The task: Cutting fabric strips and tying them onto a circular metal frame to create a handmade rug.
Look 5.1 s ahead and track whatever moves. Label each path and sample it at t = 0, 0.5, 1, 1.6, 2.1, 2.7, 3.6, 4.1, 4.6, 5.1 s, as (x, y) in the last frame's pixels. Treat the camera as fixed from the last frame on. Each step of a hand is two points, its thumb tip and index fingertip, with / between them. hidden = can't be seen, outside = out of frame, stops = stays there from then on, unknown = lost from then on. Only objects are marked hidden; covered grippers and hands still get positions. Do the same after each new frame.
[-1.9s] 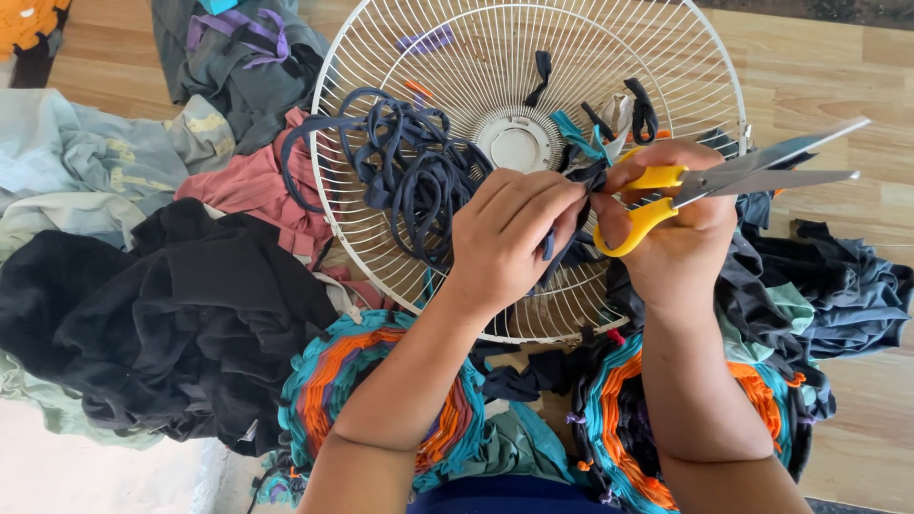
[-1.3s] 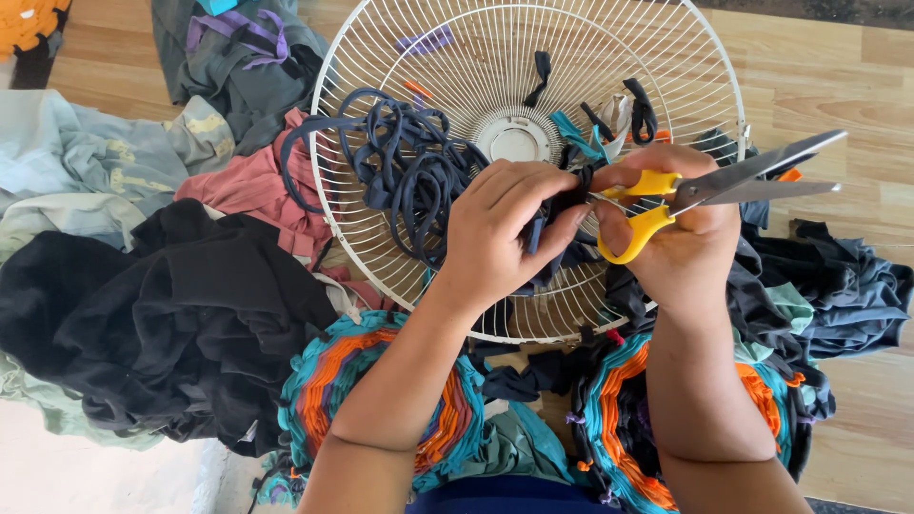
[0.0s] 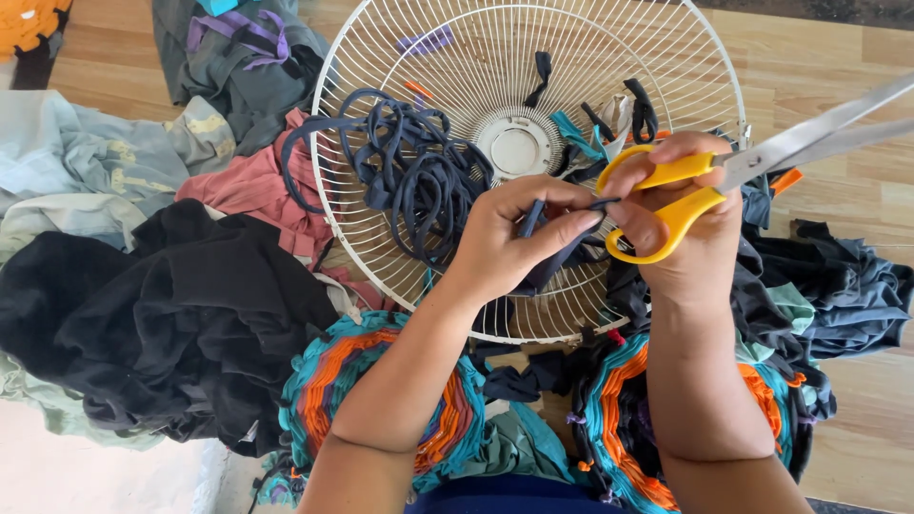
yellow-handled scissors: (728, 170) (614, 192) (561, 193) (567, 192) (568, 195) (640, 156) (746, 162) (683, 184) (699, 177) (710, 190)
navy fabric strip: (571, 228) (527, 206) (521, 206) (515, 210) (513, 212) (524, 199) (544, 247) (544, 233) (560, 226) (554, 248)
left hand: (590, 224)/(586, 208) (523, 174)/(522, 160) (515, 166)/(514, 160) (512, 165)/(505, 157) (512, 172)/(500, 167) (504, 153)/(510, 152) (443, 141)/(516, 142) (533, 184)/(527, 156) (578, 218)/(576, 197) (567, 227)/(580, 221)
right hand: (607, 211)/(657, 169) (577, 242)/(597, 152) (545, 237)/(572, 173) (558, 233)/(584, 185) (558, 234)/(588, 190) (565, 223)/(586, 161) (628, 199)/(679, 159) (593, 235)/(626, 187) (590, 200)/(638, 168) (603, 221)/(655, 158)

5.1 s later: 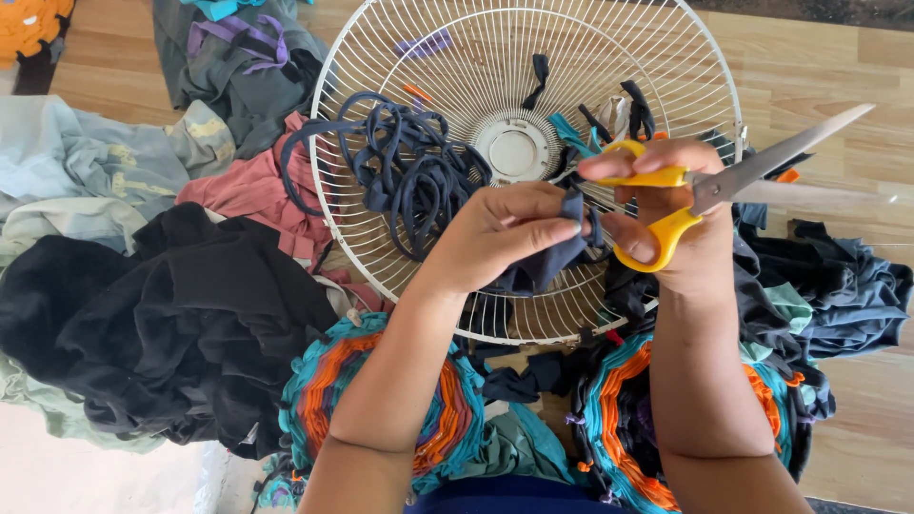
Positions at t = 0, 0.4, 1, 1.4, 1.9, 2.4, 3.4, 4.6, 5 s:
yellow-handled scissors: (708, 191) (709, 194) (740, 149) (700, 177) (709, 204) (711, 209) (727, 166) (629, 215) (610, 213)
navy fabric strip: (554, 250) (556, 253) (569, 217) (566, 212) (565, 208) (567, 208) (578, 225) (550, 214) (533, 228)
left hand: (567, 229)/(580, 223) (569, 224)/(583, 224) (554, 203)/(564, 213) (578, 208)/(566, 191) (568, 207)/(564, 191) (581, 217)/(575, 184) (597, 230)/(586, 213) (564, 203)/(556, 195) (548, 201)/(541, 188)
right hand: (603, 223)/(653, 160) (602, 239)/(639, 188) (634, 202)/(677, 149) (596, 213)/(648, 164) (594, 220)/(649, 179) (601, 208)/(659, 180) (611, 224)/(653, 166) (623, 281)/(617, 188) (608, 272)/(612, 198)

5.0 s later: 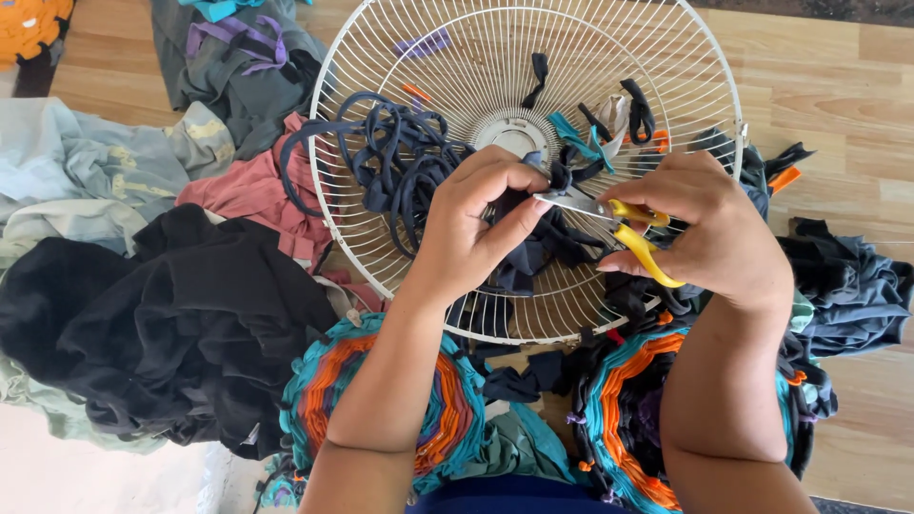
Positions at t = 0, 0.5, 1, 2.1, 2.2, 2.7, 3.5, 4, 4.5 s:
yellow-handled scissors: (606, 213) (608, 224) (603, 235) (574, 168) stops
navy fabric strip: (528, 228) (523, 236) (521, 245) (576, 226) (578, 229) (564, 230) (563, 232) (577, 218) (589, 221)
left hand: (543, 201)/(536, 188) (535, 205)/(523, 196) (536, 218)/(522, 204) (583, 223)/(588, 200) (583, 219)/(594, 196) (592, 237)/(581, 220) (596, 237)/(584, 213) (582, 220)/(573, 206) (589, 225)/(585, 221)
right hand: (604, 272)/(608, 198) (609, 274)/(618, 218) (608, 277)/(614, 232) (592, 241)/(603, 217) (599, 230)/(608, 210) (603, 226)/(609, 213) (598, 229)/(599, 219) (594, 205)/(595, 197) (613, 216)/(608, 212)

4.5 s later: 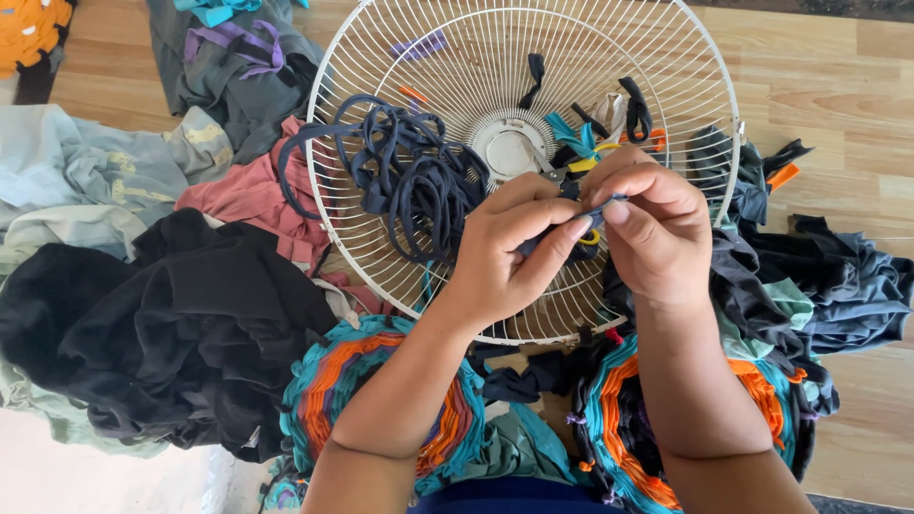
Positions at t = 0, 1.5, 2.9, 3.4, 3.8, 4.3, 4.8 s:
navy fabric strip: (586, 220) (601, 220) (581, 213) (587, 202) (588, 201) (586, 201) (577, 209)
left hand: (585, 224)/(581, 220) (590, 227)/(590, 219) (575, 215)/(585, 206) (580, 218)/(586, 204) (581, 218)/(580, 199) (578, 219)/(579, 201) (577, 216)/(578, 207)
right hand: (610, 215)/(605, 211) (628, 214)/(635, 212) (606, 258)/(596, 228) (608, 223)/(607, 205) (609, 222)/(599, 199) (605, 227)/(603, 207) (604, 223)/(601, 213)

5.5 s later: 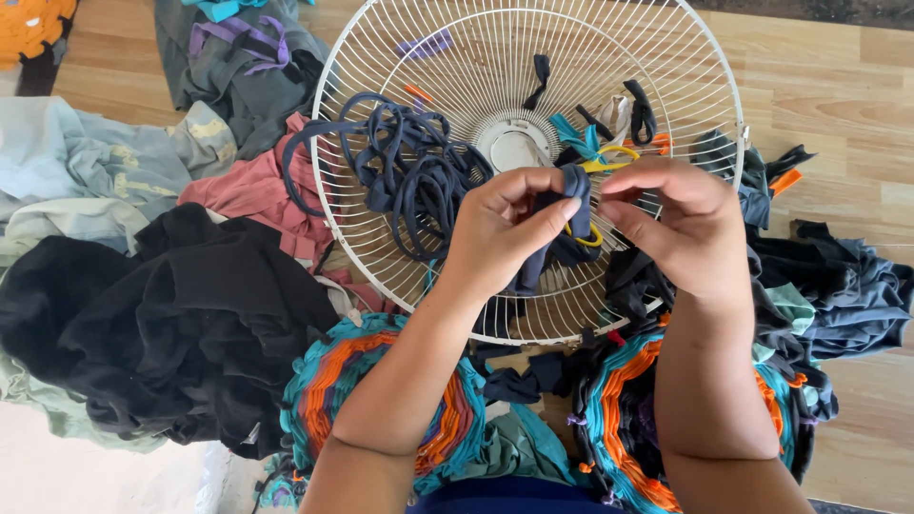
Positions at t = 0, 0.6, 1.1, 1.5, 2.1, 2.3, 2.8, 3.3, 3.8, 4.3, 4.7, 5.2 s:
yellow-handled scissors: (588, 166) (588, 166) (588, 166) (588, 166) (588, 166) (588, 166) (588, 166) (575, 191) (603, 157) (561, 190) stops
navy fabric strip: (570, 203) (569, 194) (574, 192) (575, 190) (575, 200) (573, 200) (534, 214) (527, 219) (501, 212) (500, 220) (505, 219) (509, 225)
left hand: (568, 208)/(571, 187) (563, 205)/(570, 186) (573, 214)/(573, 194) (572, 214)/(573, 191) (579, 223)/(573, 216) (575, 221)/(571, 218) (545, 190)/(545, 186) (545, 190)/(543, 187) (507, 165)/(511, 158) (491, 158)/(499, 141) (500, 164)/(505, 144) (511, 168)/(516, 158)
right hand: (605, 216)/(605, 198) (593, 230)/(589, 209) (590, 219)/(599, 202) (592, 203)/(598, 191) (593, 209)/(603, 203) (598, 210)/(607, 201) (585, 231)/(592, 210) (590, 233)/(594, 224) (631, 200)/(627, 183) (549, 249)/(561, 167) (550, 249)/(562, 170) (547, 247)/(564, 174)

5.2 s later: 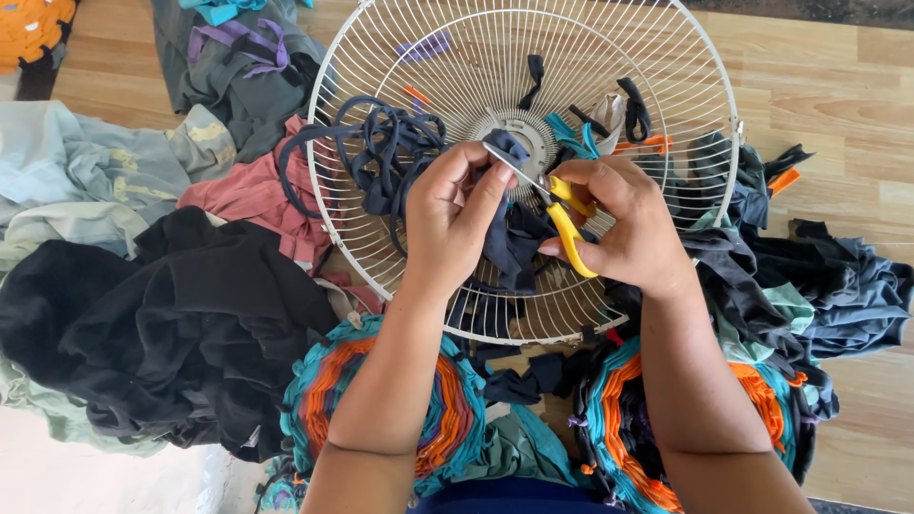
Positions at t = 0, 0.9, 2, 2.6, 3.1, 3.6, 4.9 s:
yellow-handled scissors: (548, 197) (547, 194) (570, 154) stops
navy fabric strip: (504, 226) (497, 225) (558, 200) (576, 207) (594, 202) (594, 218) (573, 207)
left hand: (506, 169)/(511, 159) (494, 164)/(494, 159) (566, 215)/(558, 205) (564, 214)/(574, 161) (586, 227)/(578, 210) (578, 234)/(574, 220) (567, 210)/(558, 194)
right hand: (543, 248)/(560, 174) (547, 247)/(570, 194) (574, 223)/(587, 194) (640, 180)/(649, 167) (611, 192)/(614, 176) (610, 213)/(607, 208) (578, 213)/(588, 201)

